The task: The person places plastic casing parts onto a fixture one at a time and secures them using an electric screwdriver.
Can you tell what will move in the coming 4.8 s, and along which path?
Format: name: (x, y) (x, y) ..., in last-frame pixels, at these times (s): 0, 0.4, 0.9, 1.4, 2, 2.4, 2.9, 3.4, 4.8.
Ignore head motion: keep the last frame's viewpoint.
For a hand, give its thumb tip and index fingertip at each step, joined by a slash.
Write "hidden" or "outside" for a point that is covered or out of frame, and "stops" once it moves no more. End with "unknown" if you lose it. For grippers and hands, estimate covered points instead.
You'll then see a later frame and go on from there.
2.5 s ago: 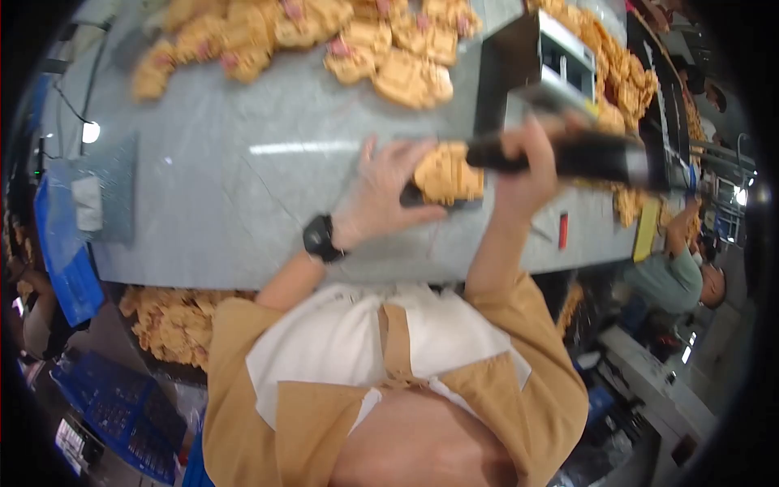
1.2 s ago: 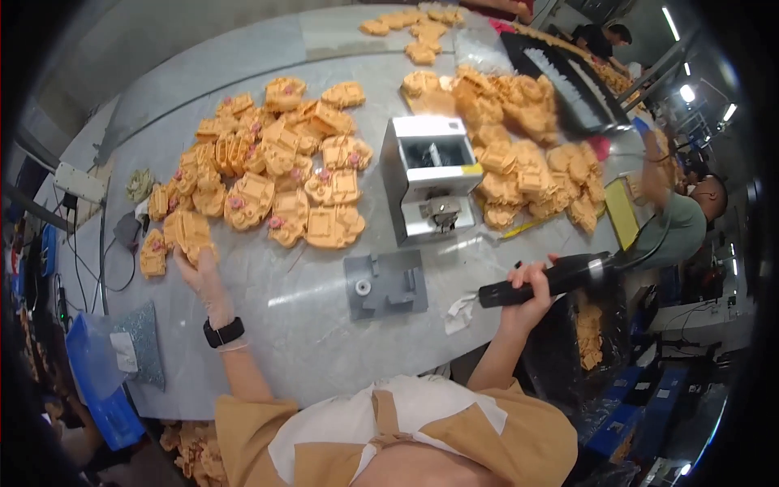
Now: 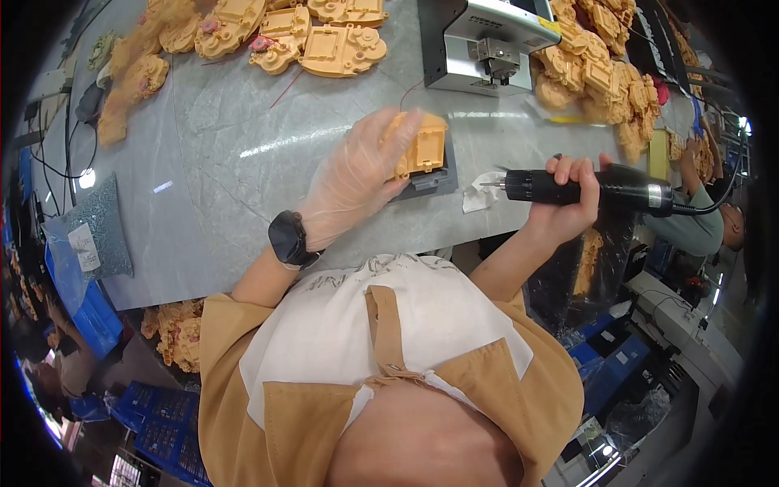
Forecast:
black electric screwdriver: (590, 190) (590, 190) (617, 87) (587, 161) (565, 162) (559, 154) (602, 81) (611, 98) (502, 168)
orange plastic casing: (411, 144) (418, 159) (423, 135) stops
left hand: (401, 188)/(422, 116) (410, 195)/(413, 126) (433, 160)/(431, 101) (405, 174)/(398, 108) stops
right hand: (588, 169)/(603, 152) (587, 165)/(603, 150) (581, 44)/(618, 44) (548, 114)/(597, 95) (501, 125)/(557, 108) (485, 126)/(535, 106) (567, 39)/(587, 43) (574, 51)/(615, 58) (411, 136)/(468, 116)

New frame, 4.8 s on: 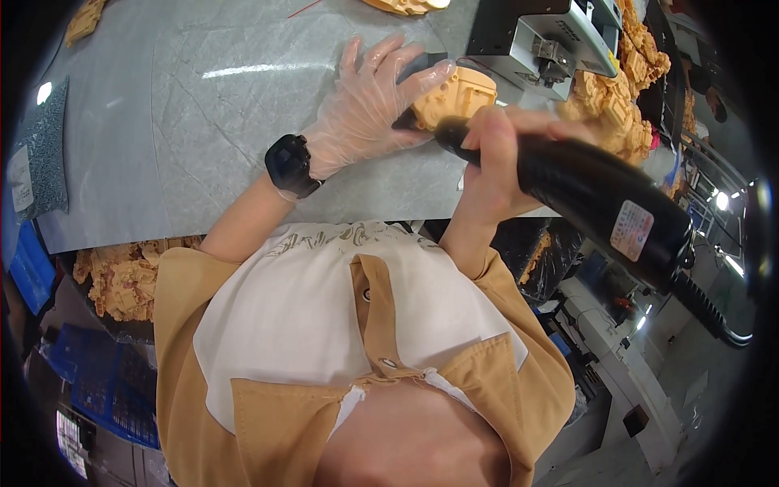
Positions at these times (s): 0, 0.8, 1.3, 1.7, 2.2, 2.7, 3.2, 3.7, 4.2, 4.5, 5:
black electric screwdriver: (572, 183) (577, 415) (580, 396) (663, 161) (629, 176) (642, 98) (631, 135) (607, 102) (595, 77) (599, 81) (612, 235)
left hand: (418, 136)/(451, 69) (422, 135)/(448, 69) (417, 136)/(444, 67) (414, 138)/(443, 73) (416, 132)/(447, 66) (415, 137)/(444, 70) (419, 136)/(436, 62) (420, 133)/(432, 62) (419, 131)/(430, 65) (421, 133)/(429, 66) (454, 96)/(446, 50)
right hand: (487, 110)/(554, 118) (579, 482)/(607, 481) (597, 465)/(614, 481) (674, 133)/(694, 143) (616, 118)/(649, 125) (624, 53)/(653, 73) (600, 73)/(646, 82) (548, 40)/(604, 44) (522, 18)/(577, 27) (528, 26)/(579, 27) (629, 226)/(651, 216)

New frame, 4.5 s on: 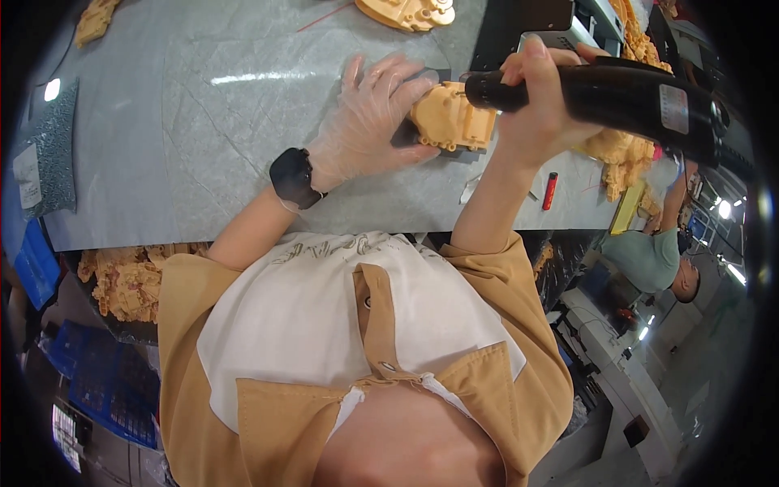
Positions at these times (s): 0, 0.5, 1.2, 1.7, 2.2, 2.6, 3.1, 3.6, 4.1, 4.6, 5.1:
black electric screwdriver: (596, 97) (611, 247) (602, 204) (595, 205) (587, 227) (589, 238) (587, 235) (587, 232) (583, 225) (642, 219) (642, 125)
orange plastic casing: (454, 117) (460, 118) (109, 272) hidden hidden hidden hidden hidden hidden hidden hidden
orange plastic casing: (94, 22) (94, 22) (94, 22) hidden (198, 53) (437, 105) (453, 103) (439, 109) (431, 117) (447, 114) (437, 115)
left hand: (425, 147)/(434, 82) (457, 111)/(450, 65) (119, 283)/(111, 260) unknown
right hand: (528, 44)/(578, 43) (627, 239)/(650, 228) (608, 187)/(625, 172) (594, 189)/(613, 175) (589, 208)/(603, 199) (594, 223)/(612, 205) (589, 216)/(605, 202) (587, 211)/(603, 197) (582, 205)/(601, 187) (646, 176)/(667, 179) (622, 102)/(641, 106)

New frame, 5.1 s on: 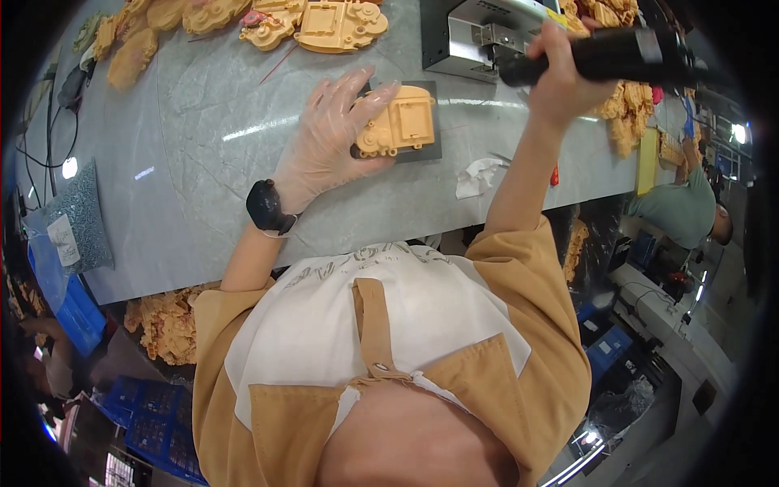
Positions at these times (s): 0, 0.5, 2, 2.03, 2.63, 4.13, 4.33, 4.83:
black electric screwdriver: (596, 57) (613, 60) (554, 144) (553, 144) (629, 85) (523, 176) (515, 163) (517, 168)
orange plastic casing: (396, 122) (410, 116) stops
left hand: (384, 156)/(399, 88) (387, 157)/(397, 90) (391, 156)/(395, 88) (392, 156)/(396, 88) (394, 155)/(397, 92) (402, 155)/(400, 92) (395, 157)/(393, 94) (393, 156)/(389, 91)
right hand: (565, 41)/(588, 38) (577, 21)/(601, 26) (484, 102)/(545, 92) (483, 102)/(544, 93) (599, 41)/(633, 49) (457, 138)/(516, 102) (435, 129)/(492, 99) (453, 134)/(497, 112)

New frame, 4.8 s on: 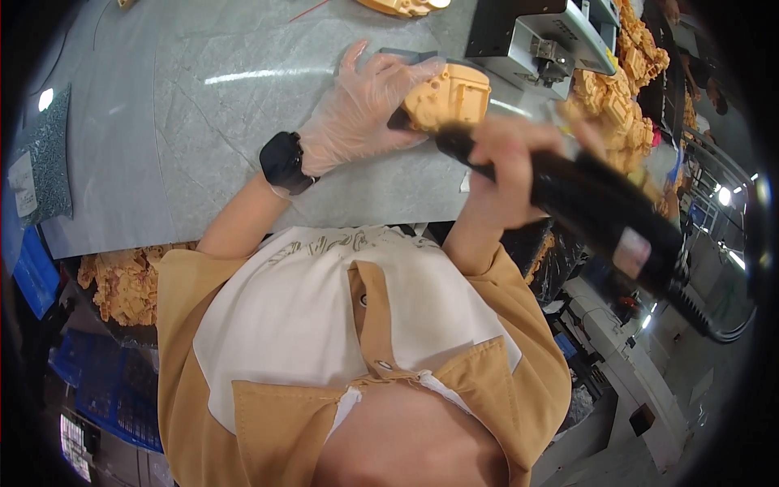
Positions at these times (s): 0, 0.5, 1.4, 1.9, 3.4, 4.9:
black electric screwdriver: (572, 195) (643, 99) (622, 186) (607, 96) (609, 258) (580, 232)
orange plastic casing: (447, 99) (449, 100) (447, 99) (446, 100) (277, 153) hidden
orange plastic casing: hidden hidden hidden hidden outside (449, 105)
left hand: (411, 136)/(435, 69) (414, 141)/(439, 73) (419, 143)/(436, 71) (422, 136)/(433, 66) (254, 154)/(238, 95) (443, 104)/(430, 62)
right hand: (519, 141)/(568, 136) (608, 57)/(642, 66) (590, 126)/(637, 118) (538, 36)/(596, 34) (615, 252)/(655, 235) (567, 203)/(593, 193)

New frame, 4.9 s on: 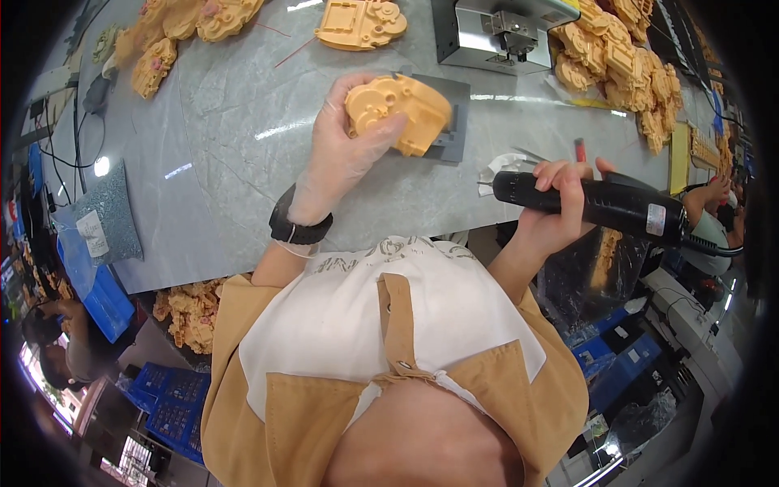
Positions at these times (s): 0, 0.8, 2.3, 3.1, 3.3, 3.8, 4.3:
black electric screwdriver: (596, 202) (595, 196) (612, 20) (601, 33) (611, 138) (608, 28) (591, 87)
orange plastic casing: (397, 114) (440, 113) (409, 116) stops
left hand: (403, 114)/(386, 81) (424, 139)/(451, 79) (424, 163)/(389, 69) (416, 164)/(401, 92) (414, 160)/(402, 89) stops
right hand: (570, 173)/(601, 154) (570, 167)/(600, 150) outside/(584, 3) (550, 14)/(584, 10) (561, 80)/(615, 70) outside (541, 44)/(583, 33)

